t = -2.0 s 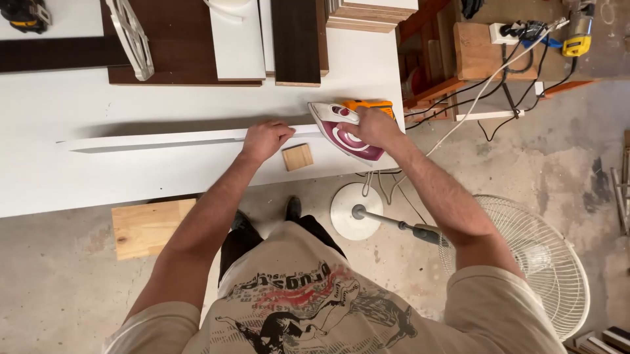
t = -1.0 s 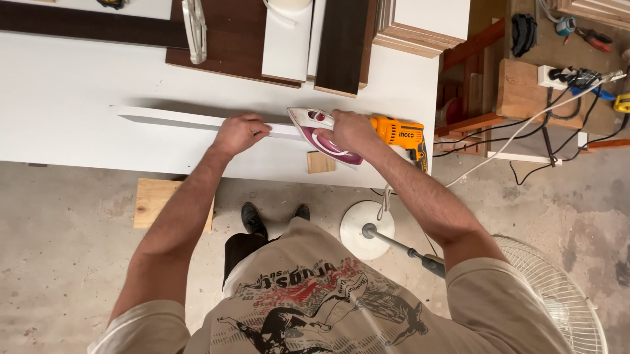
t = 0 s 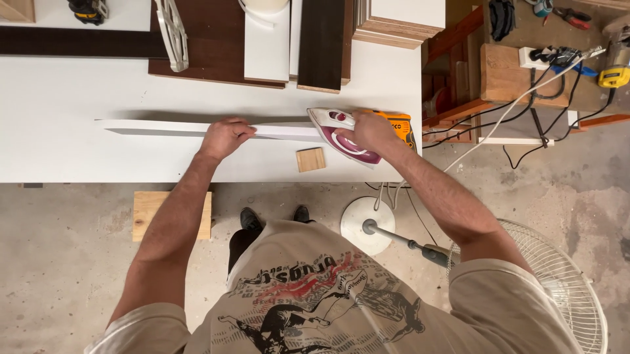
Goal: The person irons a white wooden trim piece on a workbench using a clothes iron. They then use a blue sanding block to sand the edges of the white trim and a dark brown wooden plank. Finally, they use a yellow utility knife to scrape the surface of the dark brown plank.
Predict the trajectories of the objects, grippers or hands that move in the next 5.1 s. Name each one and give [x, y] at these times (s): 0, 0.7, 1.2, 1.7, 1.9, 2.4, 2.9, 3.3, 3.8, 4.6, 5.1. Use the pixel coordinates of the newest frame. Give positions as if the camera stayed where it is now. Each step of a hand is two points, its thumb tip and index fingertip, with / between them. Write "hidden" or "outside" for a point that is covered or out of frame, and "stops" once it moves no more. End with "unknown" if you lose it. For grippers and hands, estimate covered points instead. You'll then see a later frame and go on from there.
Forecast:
white and purple clothes iron: [344, 136] [330, 134] [303, 132] [288, 132] [284, 132] [247, 133] [230, 133] [209, 134] [244, 134] [211, 132] [238, 130]
long white board: [246, 131] [242, 131] [246, 129] [246, 129] [246, 129] [246, 129] [233, 130] [238, 132] [232, 129] [225, 132] [218, 131]
white paper sheet: [300, 133] [295, 132] [291, 131] [288, 135] [284, 136] [236, 136] [229, 134] stops
left hand: [253, 135]/[255, 133] [252, 136]/[251, 134] [254, 148]/[248, 143] [258, 142]/[255, 144] [255, 142]/[251, 145] [208, 138]/[205, 141] [156, 133]/[157, 128] stops
right hand: [337, 132]/[355, 127] [323, 133]/[339, 125] [294, 130]/[313, 124] [279, 130]/[299, 121] [274, 130]/[294, 123] [234, 129]/[256, 120] [217, 129]/[240, 118] [193, 130]/[217, 117] [230, 129]/[254, 119] [196, 128]/[218, 117] [228, 130]/[250, 120]

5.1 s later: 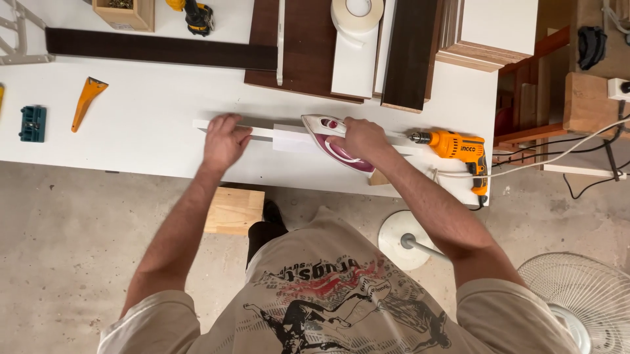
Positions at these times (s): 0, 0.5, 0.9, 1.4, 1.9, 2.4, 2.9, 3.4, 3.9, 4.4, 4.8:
white and purple clothes iron: [338, 141] [326, 140] [291, 137] [275, 135] [252, 134] [297, 141] [330, 144] [324, 143] [310, 143] [294, 140] [276, 137]
long white board: [307, 139] [307, 139] [307, 139] [298, 140] [295, 138] [330, 147] [355, 150] stops
white paper sheet: [319, 142] [315, 143] [280, 138] [263, 137] [263, 137] [263, 137] [263, 137] [322, 146] [309, 146] [299, 144] [298, 145]
left hand: [250, 137]/[251, 131] [280, 139]/[275, 144] [245, 136]/[241, 139] [204, 133]/[207, 129] [208, 133]/[203, 124] [247, 136]/[243, 132] [264, 138]/[256, 149] [282, 142]/[276, 143] [269, 140]/[268, 144] [248, 136]/[247, 142] [244, 142]/[253, 143]
right hand: [331, 140]/[348, 132] [316, 139]/[335, 129] [280, 132]/[300, 124] [263, 131]/[284, 122] [240, 131]/[260, 121] [288, 140]/[308, 132] [322, 142]/[342, 136] [316, 141]/[334, 133] [300, 141]/[317, 131] [285, 138]/[302, 128] [264, 135]/[280, 127]

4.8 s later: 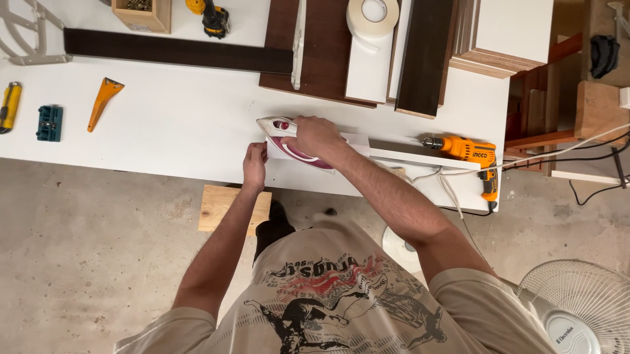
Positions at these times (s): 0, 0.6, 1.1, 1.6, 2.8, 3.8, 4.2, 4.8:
white and purple clothes iron: [295, 142] [306, 141] [296, 141] [285, 137] [299, 139] [305, 143] [319, 146] [385, 156]
white paper sheet: [317, 149] [317, 147] [315, 147] [313, 145] [315, 147] [316, 147] [321, 150] [367, 156]
left hand: [261, 145]/[269, 146] [268, 149]/[270, 152] [262, 147]/[265, 149] [256, 152]/[260, 149] [263, 140]/[263, 144] [262, 149]/[264, 150] [280, 148]/[280, 150] [327, 156]/[326, 156]
right hand: [285, 139]/[299, 131] [296, 140]/[311, 130] [286, 141]/[301, 134] [271, 138]/[287, 129] [288, 140]/[301, 130] [295, 142]/[308, 132] [310, 146]/[321, 136] [379, 155]/[392, 147]

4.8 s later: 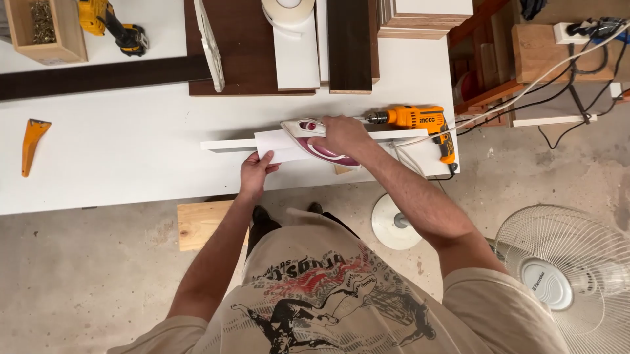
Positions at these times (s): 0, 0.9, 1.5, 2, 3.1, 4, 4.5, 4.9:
white and purple clothes iron: [320, 141] [296, 140] [372, 137] [341, 139] [384, 134] [433, 134] [447, 133] [448, 132]
white paper sheet: [303, 144] [304, 143] [348, 143] [353, 141] [389, 139] stops
left hand: [271, 152]/[271, 152] [265, 151]/[266, 158] [313, 148]/[312, 156] [305, 151]/[306, 156] [345, 148]/[345, 151] [364, 136]/[355, 150] [366, 136]/[357, 151] [362, 147]/[356, 150]
right hand: [311, 140]/[326, 130] [285, 141]/[298, 129] [364, 136]/[378, 128] [332, 138]/[342, 129] [377, 134]/[386, 127] [428, 134]/[436, 127] [441, 132]/[451, 127] [442, 132]/[453, 125]

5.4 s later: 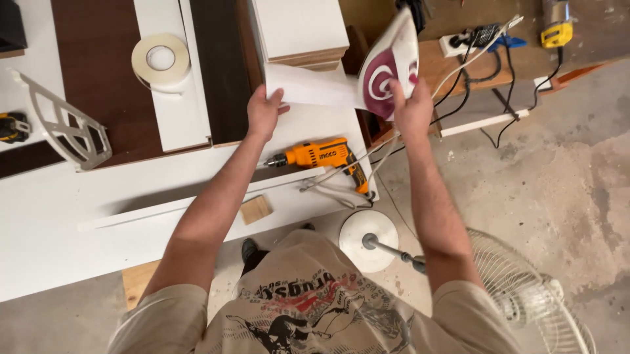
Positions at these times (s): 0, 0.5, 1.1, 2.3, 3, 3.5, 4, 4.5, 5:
white and purple clothes iron: [391, 69] [355, 97] [349, 100] stops
long white board: [211, 200] [211, 200] [211, 200] [169, 199] [133, 209] [172, 199] [186, 193] [176, 199] [150, 206]
white paper sheet: [315, 88] [306, 110] [294, 114] stops
small wooden block: [256, 209] [256, 209] [256, 209] [271, 182] [214, 194] [104, 216] [21, 230] [58, 231] [201, 198]
left hand: [278, 90]/[277, 91] [285, 111]/[283, 115] [225, 205]/[215, 182] [48, 233]/[33, 222] [44, 237]/[27, 240] [65, 232]/[55, 227] [71, 225]/[67, 222] [62, 233]/[55, 223] [41, 236]/[18, 246]
right hand: [387, 80]/[403, 87] [350, 112]/[366, 117] [353, 145]/[362, 138] [267, 202]/[265, 172] [214, 212]/[209, 186] [105, 231]/[96, 205] [23, 245]/[14, 217] [63, 241]/[56, 220] [198, 215]/[199, 191]

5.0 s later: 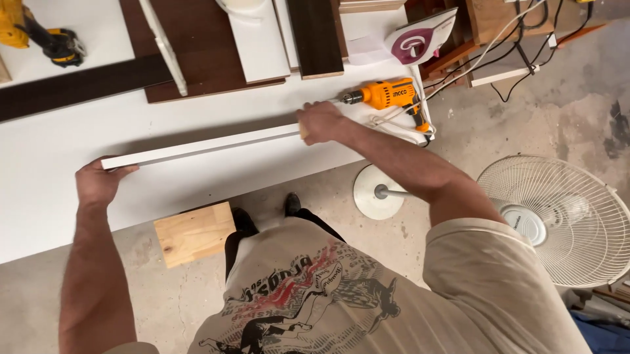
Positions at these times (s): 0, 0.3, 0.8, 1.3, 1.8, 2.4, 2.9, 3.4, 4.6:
long white board: [228, 143] [229, 144] [229, 144] [243, 140] [238, 143] [214, 154] [208, 159] stops
small wooden block: [303, 128] [352, 116] [373, 76] [363, 72] stops
left hand: [138, 167]/[118, 176] [138, 167]/[125, 168] [138, 172]/[116, 156] [113, 160]/[115, 159] [108, 168]/[107, 166] [47, 204]/[66, 205] [230, 237]/[203, 215] outside outside
right hand: [306, 143]/[300, 121] [354, 132]/[351, 110] [368, 90]/[372, 67] [362, 79]/[366, 51] [348, 115]/[348, 120] [336, 129]/[326, 134] [193, 199]/[169, 227] [130, 242]/[133, 216] [114, 233]/[120, 207]

